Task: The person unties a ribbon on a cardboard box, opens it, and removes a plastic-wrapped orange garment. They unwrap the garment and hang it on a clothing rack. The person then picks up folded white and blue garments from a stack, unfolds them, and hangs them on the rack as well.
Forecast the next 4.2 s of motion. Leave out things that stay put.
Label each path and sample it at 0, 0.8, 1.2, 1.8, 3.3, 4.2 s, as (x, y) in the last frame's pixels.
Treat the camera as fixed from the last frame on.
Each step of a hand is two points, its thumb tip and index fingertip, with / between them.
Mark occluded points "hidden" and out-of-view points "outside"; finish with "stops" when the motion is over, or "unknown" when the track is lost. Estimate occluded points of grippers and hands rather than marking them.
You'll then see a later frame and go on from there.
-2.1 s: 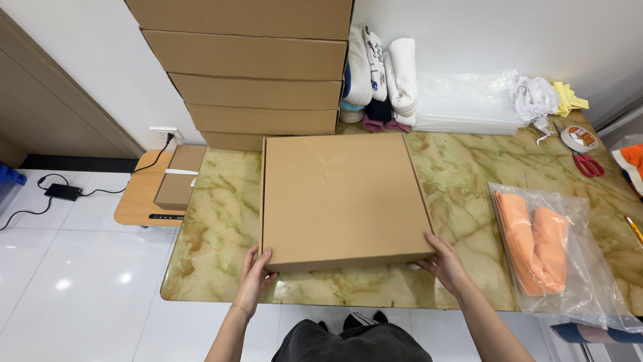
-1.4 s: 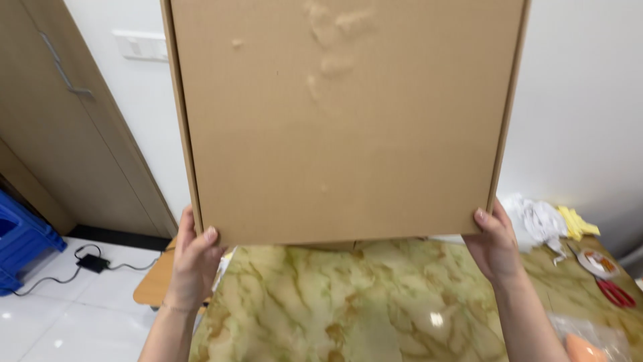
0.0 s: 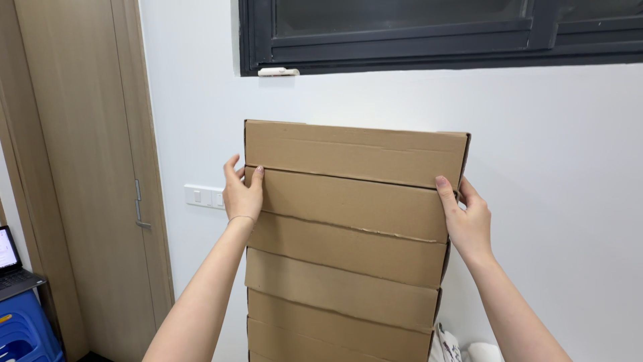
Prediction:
left hand: (259, 170)/(236, 157) outside outside outside outside outside
right hand: (435, 177)/(447, 174) outside unknown

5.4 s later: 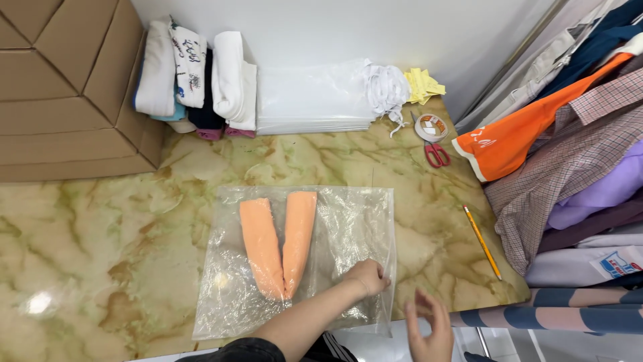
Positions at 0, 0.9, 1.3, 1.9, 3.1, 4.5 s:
clear plastic zip bag: (299, 259) (302, 249) (305, 251) (316, 262) (353, 234) (353, 234)
light orange printed garment: (279, 244) (273, 238) (275, 240) (326, 243) (255, 185) (186, 65)
left hand: (390, 282)/(384, 284) (255, 272)/(246, 254) (255, 274)/(249, 257) (265, 284)/(245, 261) (241, 166)/(242, 165) unknown
right hand: (409, 305)/(419, 291) (287, 242)/(300, 230) (275, 249)/(285, 243) (344, 262)/(340, 236) (261, 208)/(265, 187) (161, 36)/(191, 43)

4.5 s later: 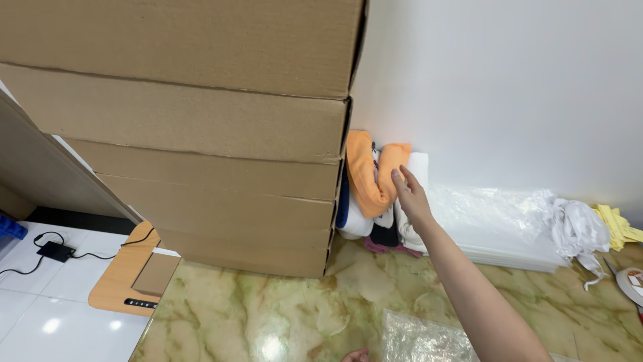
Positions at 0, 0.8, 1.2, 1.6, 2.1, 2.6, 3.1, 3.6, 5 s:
clear plastic zip bag: (437, 342) outside outside outside outside outside outside outside outside
right hand: (392, 167)/(401, 167) outside outside outside (476, 348)/(472, 319) outside/(590, 344) outside outside outside

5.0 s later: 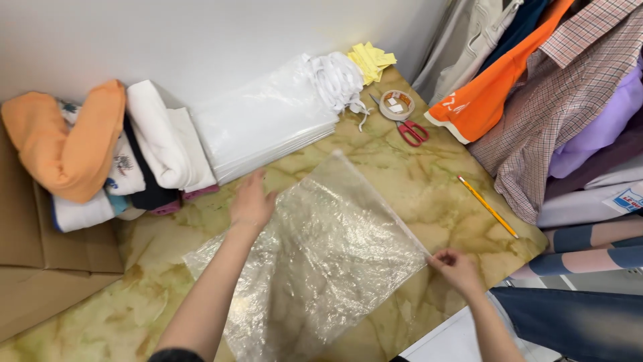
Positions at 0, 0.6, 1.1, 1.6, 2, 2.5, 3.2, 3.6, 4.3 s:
clear plastic zip bag: (311, 256) (305, 260) (303, 258) (333, 249) (347, 232) (351, 236) (350, 236) stops
left hand: (275, 193)/(267, 176) (231, 296)/(228, 310) (229, 301)/(216, 308) (258, 250)/(242, 237) (369, 210)/(348, 187) (357, 260)/(346, 235) (355, 264)/(336, 239) (322, 231)/(303, 217) (282, 194)/(274, 180)
right hand: (427, 258)/(433, 258) (399, 231)/(401, 227) (397, 246)/(412, 240) (394, 254)/(412, 241) (377, 217)/(369, 218) (381, 227)/(387, 236) (375, 211)/(379, 203) (342, 215)/(336, 192) (342, 215)/(335, 194)

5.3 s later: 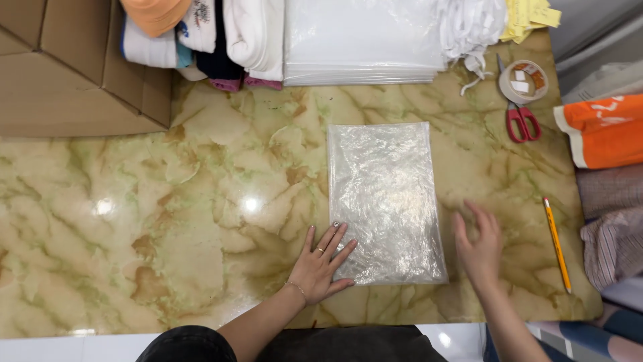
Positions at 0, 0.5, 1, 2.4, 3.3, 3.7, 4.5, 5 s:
clear plastic zip bag: (385, 201) (383, 199) (384, 202) (384, 54) (366, 17) (358, 20) stops
light orange printed garment: (156, 12) (156, 12) (156, 12) (156, 12) (156, 12) (156, 12) (156, 12) outside
left hand: (355, 282)/(357, 240) (353, 280)/(356, 239) (371, 206)/(366, 182) (291, 85)/(274, 94) (300, 78)/(298, 43) (279, 119)/(286, 113) (126, 112)/(135, 103) (43, 99)/(53, 84)
right hand: (456, 218)/(462, 206) (402, 268)/(440, 285) (398, 278)/(397, 285) (483, 84)/(487, 88) (433, 36)/(440, 28) (381, 103)/(379, 103) (196, 37)/(219, 33) outside

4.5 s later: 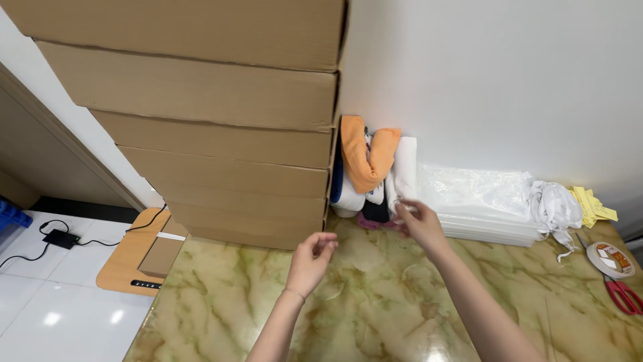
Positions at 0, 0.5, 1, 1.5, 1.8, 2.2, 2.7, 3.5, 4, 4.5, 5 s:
light orange printed garment: (367, 158) (375, 156) (477, 236) outside outside outside outside outside outside outside hidden
left hand: (332, 245)/(336, 238) (295, 229)/(300, 221) (426, 251)/(423, 243) outside outside outside outside unknown
right hand: (397, 205)/(401, 203) (364, 172)/(380, 159) (488, 291)/(505, 263) outside outside unknown

